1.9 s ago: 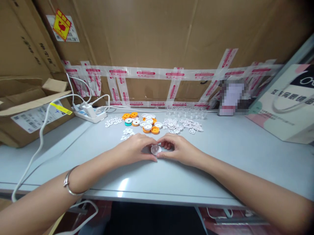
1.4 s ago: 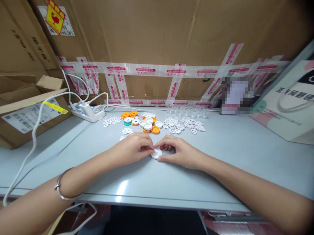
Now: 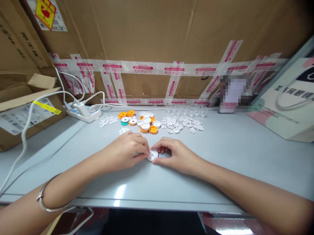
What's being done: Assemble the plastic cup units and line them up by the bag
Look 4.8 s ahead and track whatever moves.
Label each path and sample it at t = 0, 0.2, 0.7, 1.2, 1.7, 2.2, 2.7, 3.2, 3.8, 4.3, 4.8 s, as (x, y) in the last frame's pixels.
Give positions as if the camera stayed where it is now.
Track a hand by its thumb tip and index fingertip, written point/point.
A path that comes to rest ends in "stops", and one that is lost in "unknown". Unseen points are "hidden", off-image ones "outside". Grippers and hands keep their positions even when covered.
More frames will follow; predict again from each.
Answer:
white round base disc: (153, 155) (153, 155) (152, 157) (152, 156) (151, 156) (150, 156) (151, 156) (151, 158) (151, 159) (152, 163) hidden
orange plastic cup: hidden hidden hidden hidden hidden (138, 143) (139, 142) (143, 142) (147, 153) (151, 156) (151, 157)
left hand: (146, 155)/(150, 159) (147, 153)/(150, 157) (150, 157)/(149, 157) (146, 156)/(147, 154) (147, 155)/(148, 158) (141, 141)/(143, 143) (139, 147)/(143, 138) (141, 146)/(150, 137) (146, 154)/(149, 151) (152, 161)/(155, 154) (154, 162)/(154, 158)

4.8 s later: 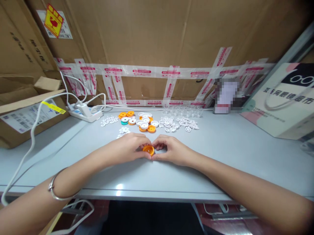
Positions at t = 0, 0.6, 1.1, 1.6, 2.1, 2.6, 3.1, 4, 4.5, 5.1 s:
white perforated plastic insert: hidden hidden (189, 129) (182, 120) (155, 110) (143, 116) (147, 120) (151, 120) (156, 124) (155, 124)
white perforated plastic insert: hidden hidden hidden hidden hidden hidden (173, 128) (156, 119) hidden hidden
left hand: (151, 156)/(151, 152) (150, 155)/(150, 150) (149, 151)/(153, 144) (156, 145)/(155, 132) (156, 118)/(160, 102) (145, 121)/(146, 108) (148, 126)/(150, 114) (152, 130)/(155, 114) (153, 131)/(162, 120) (155, 133)/(160, 118)
right hand: (151, 159)/(150, 151) (151, 157)/(149, 149) (192, 132)/(190, 128) (179, 121)/(181, 124) (156, 109)/(154, 112) (178, 131)/(176, 127) (174, 128)/(174, 128) (159, 119)/(157, 116) (156, 120)/(155, 118) (157, 121)/(154, 118)

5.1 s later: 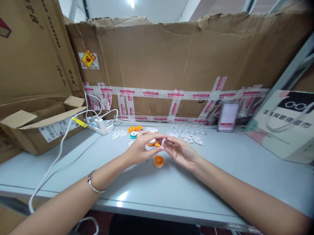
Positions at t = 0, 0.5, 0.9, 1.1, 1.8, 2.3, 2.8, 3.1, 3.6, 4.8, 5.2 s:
white perforated plastic insert: (163, 142) (160, 139) (162, 140) (162, 140) (162, 141) (155, 134) (160, 140) stops
white perforated plastic insert: hidden hidden hidden hidden hidden (177, 151) (167, 142) (164, 142) hidden hidden hidden
left hand: (164, 149)/(168, 137) (161, 145)/(164, 134) (163, 146)/(165, 137) (163, 145)/(164, 137) (166, 148)/(166, 138) (158, 140)/(157, 129) (162, 147)/(163, 136) (164, 149)/(165, 139) (161, 149)/(163, 144) (164, 148)/(161, 141) (164, 147)/(160, 142)
right hand: (165, 139)/(163, 136) (165, 139)/(162, 133) (165, 139)/(163, 131) (165, 140)/(163, 131) (163, 141)/(160, 132) (178, 153)/(178, 148) (167, 141)/(164, 141) (165, 139)/(165, 139) (161, 142)/(161, 141) (162, 143)/(163, 138) (160, 144)/(162, 137)

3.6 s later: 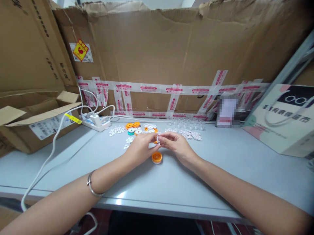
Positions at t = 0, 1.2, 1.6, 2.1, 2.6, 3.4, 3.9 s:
white perforated plastic insert: (158, 139) (158, 138) (159, 138) (159, 137) (160, 138) (157, 151) (156, 153)
left hand: (159, 145)/(161, 140) (162, 145)/(159, 137) (162, 143)/(158, 139) (162, 142)/(159, 137) (160, 157)/(159, 142) (158, 162)/(157, 156) (157, 162)/(157, 158)
right hand: (159, 138)/(159, 137) (160, 139)/(161, 134) (158, 141)/(160, 133) (158, 137)/(162, 132) (160, 140)/(158, 135) (155, 155)/(154, 152) (157, 155)/(154, 157)

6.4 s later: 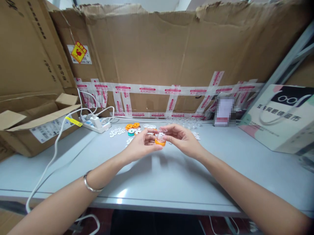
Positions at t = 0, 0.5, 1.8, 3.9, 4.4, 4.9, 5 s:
orange plastic cup: (160, 142) (159, 143) (157, 138) (232, 134) (233, 135) stops
white perforated plastic insert: (161, 136) (160, 137) (155, 131) hidden hidden hidden hidden
clear plastic dome cap: (161, 134) (160, 136) (154, 131) hidden hidden (236, 131) (236, 131)
small white plastic gear: hidden hidden hidden (122, 131) (122, 131) (153, 139) (156, 152)
left hand: (162, 147)/(159, 133) (163, 149)/(159, 134) (161, 139)/(162, 136) (119, 132)/(120, 131) (119, 132)/(121, 132) (148, 142)/(150, 144) (155, 149)/(157, 153)
right hand: (163, 138)/(161, 131) (163, 141)/(160, 134) (162, 135)/(158, 137) (230, 123)/(232, 127) (228, 109)/(230, 106) (204, 111)/(201, 110) (195, 115)/(192, 114)

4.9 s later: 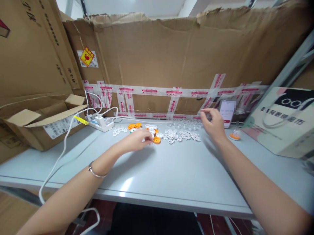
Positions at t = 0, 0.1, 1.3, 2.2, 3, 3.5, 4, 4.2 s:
small white plastic gear: (153, 138) (155, 150) (156, 154) hidden hidden hidden hidden hidden
white round base disc: (133, 130) (133, 130) hidden (157, 151) (156, 149) (156, 151) (154, 154) (154, 154)
small white plastic gear: hidden hidden hidden hidden (119, 138) (120, 139) (152, 149) (152, 150)
left hand: (148, 140)/(150, 142) (154, 148)/(156, 151) (146, 135)/(147, 138) (149, 145)/(152, 148) (118, 140)/(118, 141) (118, 140)/(117, 140) (154, 151)/(154, 150) (154, 151)/(154, 151)
right hand: (203, 113)/(201, 112) (194, 116)/(191, 115) (178, 124)/(176, 124) (159, 155)/(156, 150) (157, 154)/(155, 146) (157, 156)/(155, 147) (155, 158)/(154, 151) (155, 158)/(154, 151)

